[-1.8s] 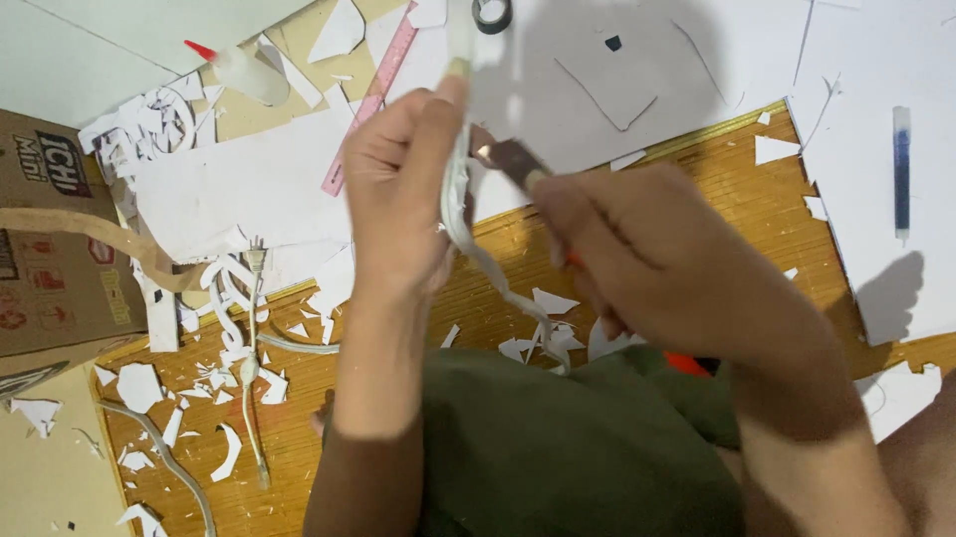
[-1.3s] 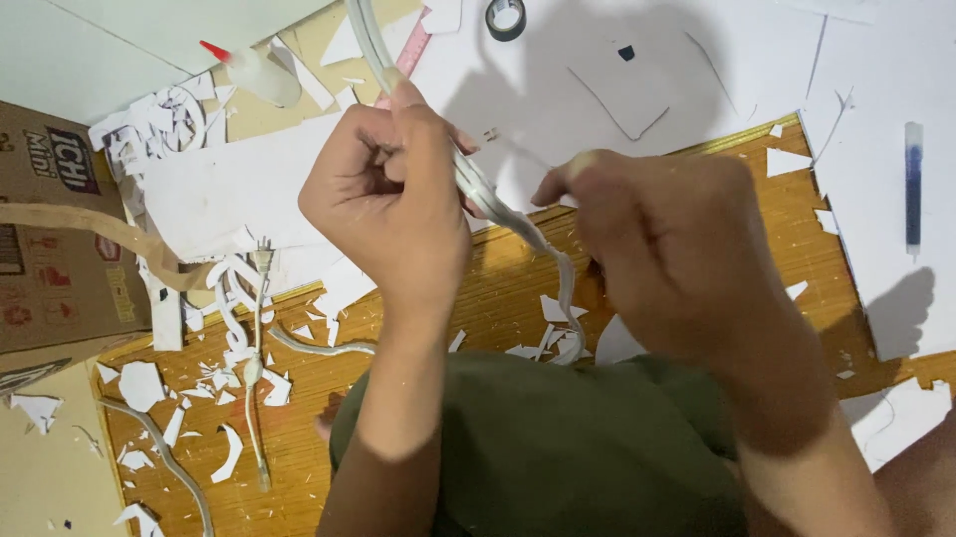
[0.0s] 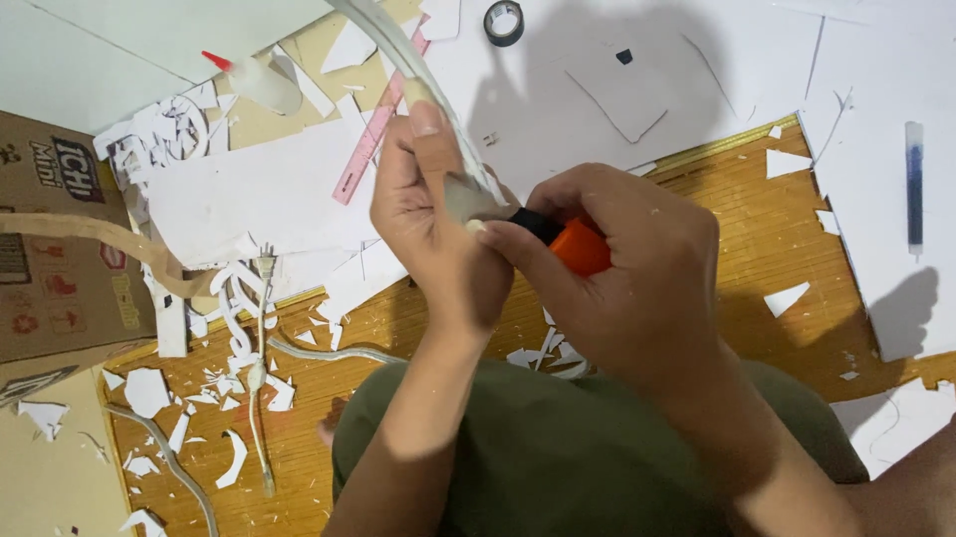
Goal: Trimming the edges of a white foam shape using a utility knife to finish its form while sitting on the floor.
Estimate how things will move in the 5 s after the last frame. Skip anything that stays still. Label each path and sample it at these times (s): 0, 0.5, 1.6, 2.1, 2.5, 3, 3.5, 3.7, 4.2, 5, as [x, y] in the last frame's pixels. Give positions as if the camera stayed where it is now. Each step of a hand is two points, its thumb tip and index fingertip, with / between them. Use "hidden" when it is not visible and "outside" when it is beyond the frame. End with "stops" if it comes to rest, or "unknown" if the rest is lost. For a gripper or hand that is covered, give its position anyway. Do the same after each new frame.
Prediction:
orange and black utility knife: [568, 240] [640, 198] [570, 218] [609, 200] [617, 161] [566, 251] [558, 244] [554, 262] [559, 244] [513, 244]
long white flat cable: [475, 161] [475, 189] [497, 173] [491, 189] [468, 191] [465, 190] [519, 202] [500, 201] [364, 185] [410, 218]
left hand: [423, 125]/[462, 171] [431, 116]/[480, 120] [456, 126]/[488, 174] [429, 131]/[482, 164] [445, 97]/[495, 160] [427, 94]/[486, 150] [483, 112]/[536, 178] [468, 107]/[522, 157] [315, 89]/[371, 129] [411, 126]/[468, 96]
right hand: [493, 229]/[534, 212] [557, 170]/[556, 170] [518, 187]/[540, 217] [563, 148]/[544, 186] [625, 122]/[568, 106] [560, 155]/[582, 110] [571, 155]/[614, 95] [549, 161]/[546, 142] [545, 261]/[530, 260] [520, 233]/[518, 284]

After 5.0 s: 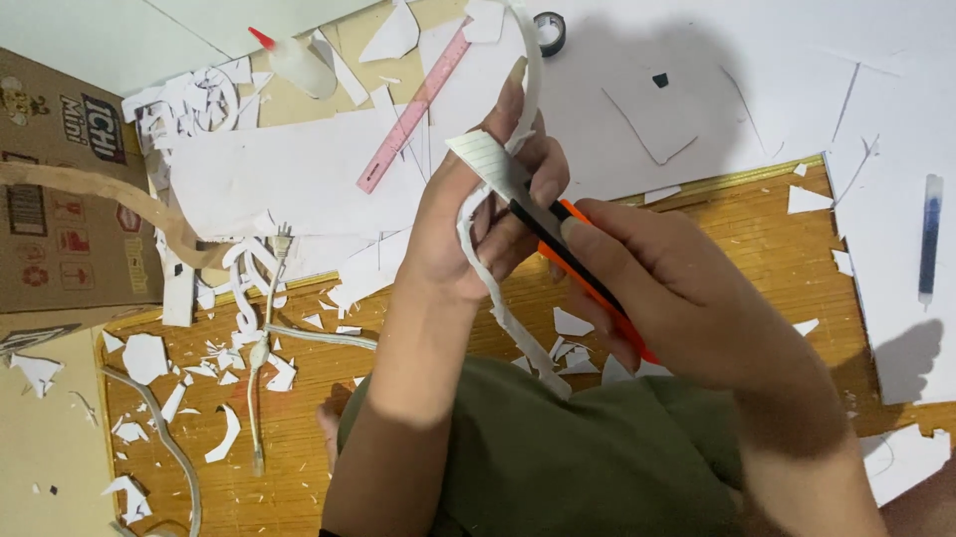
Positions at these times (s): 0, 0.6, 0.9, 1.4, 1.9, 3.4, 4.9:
orange and black utility knife: [568, 246] [566, 252] [564, 250] [566, 254] [578, 246] [584, 222] [580, 225]
left hand: [483, 121]/[543, 98] [476, 107]/[517, 147] [484, 120]/[542, 111] [492, 110]/[541, 141] [491, 132]/[524, 171] [494, 132]/[550, 91] [502, 135]/[560, 115]
right hand: [577, 236]/[566, 285] [585, 239]/[575, 301] [581, 240]/[581, 304] [582, 246]/[597, 316] [603, 238]/[601, 303] [599, 233]/[594, 283] [591, 235]/[584, 288]

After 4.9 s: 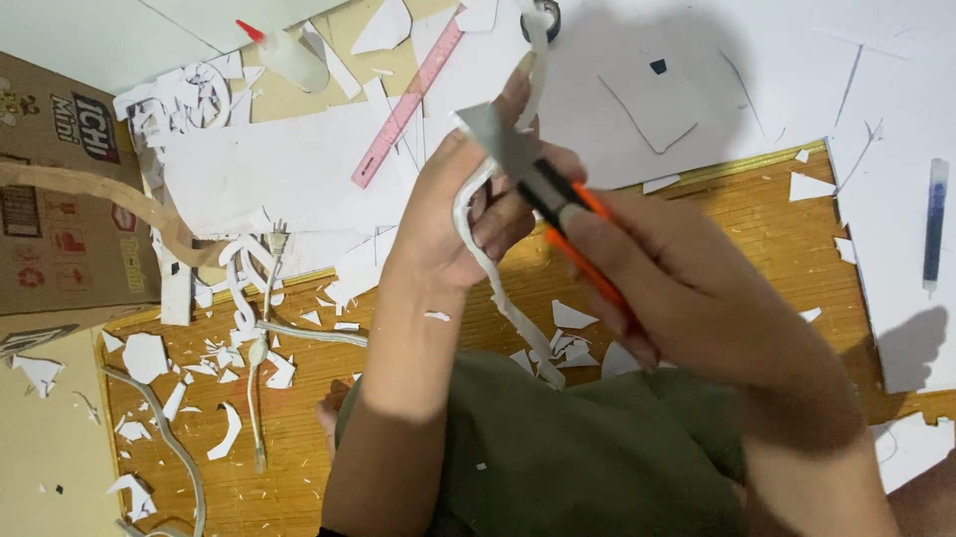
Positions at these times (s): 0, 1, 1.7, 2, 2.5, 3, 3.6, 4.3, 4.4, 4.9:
orange and black utility knife: [569, 216] [573, 201] [573, 201] [565, 210] [557, 232] [542, 259] [566, 206] [565, 231] [554, 235] [557, 240]
long white flat cable: [462, 201] [448, 203] [458, 205] [461, 208] [473, 218] [497, 215] [475, 194] [481, 212] [482, 220] [487, 233]
left hand: [486, 125]/[548, 102] [483, 122]/[487, 184] [494, 118]/[516, 177] [491, 131]/[542, 133] [539, 125]/[564, 161] [572, 125]/[550, 166] [507, 120]/[547, 79] [536, 112]/[551, 153] [541, 117]/[542, 159] [537, 125]/[572, 115]
right hand: [581, 226]/[576, 281] [576, 212]/[588, 282] [585, 212]/[589, 279] [568, 222]/[578, 279] [560, 240]/[581, 297] [538, 281]/[568, 320] [560, 223]/[531, 245] [559, 250]/[597, 310] [546, 258]/[589, 318] [550, 272]/[587, 313]

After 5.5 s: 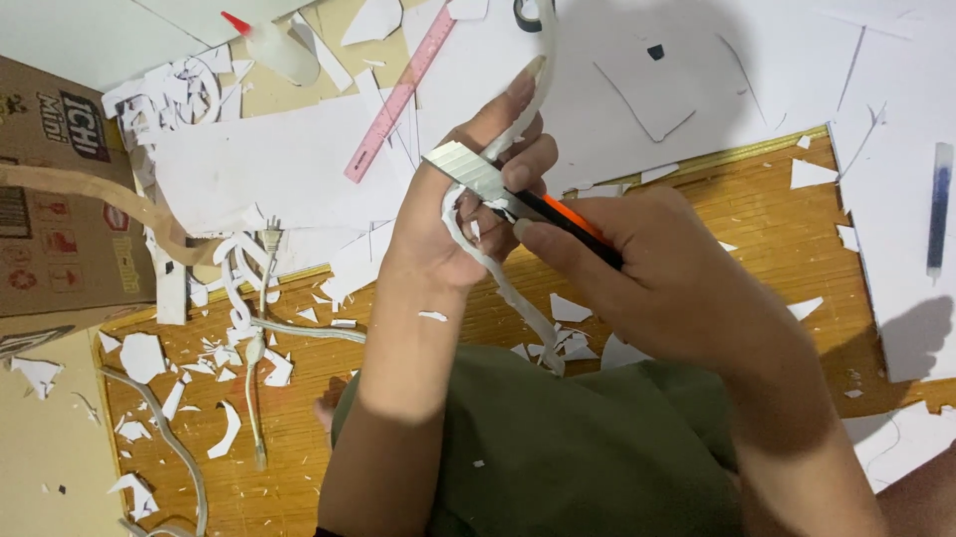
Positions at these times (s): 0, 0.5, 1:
orange and black utility knife: [548, 218] [537, 230] [530, 250]
left hand: [491, 101]/[543, 88] [514, 106]/[501, 160] [521, 109]/[530, 131]
right hand: [542, 235]/[589, 287] [527, 251]/[565, 299] [524, 284]/[557, 325]

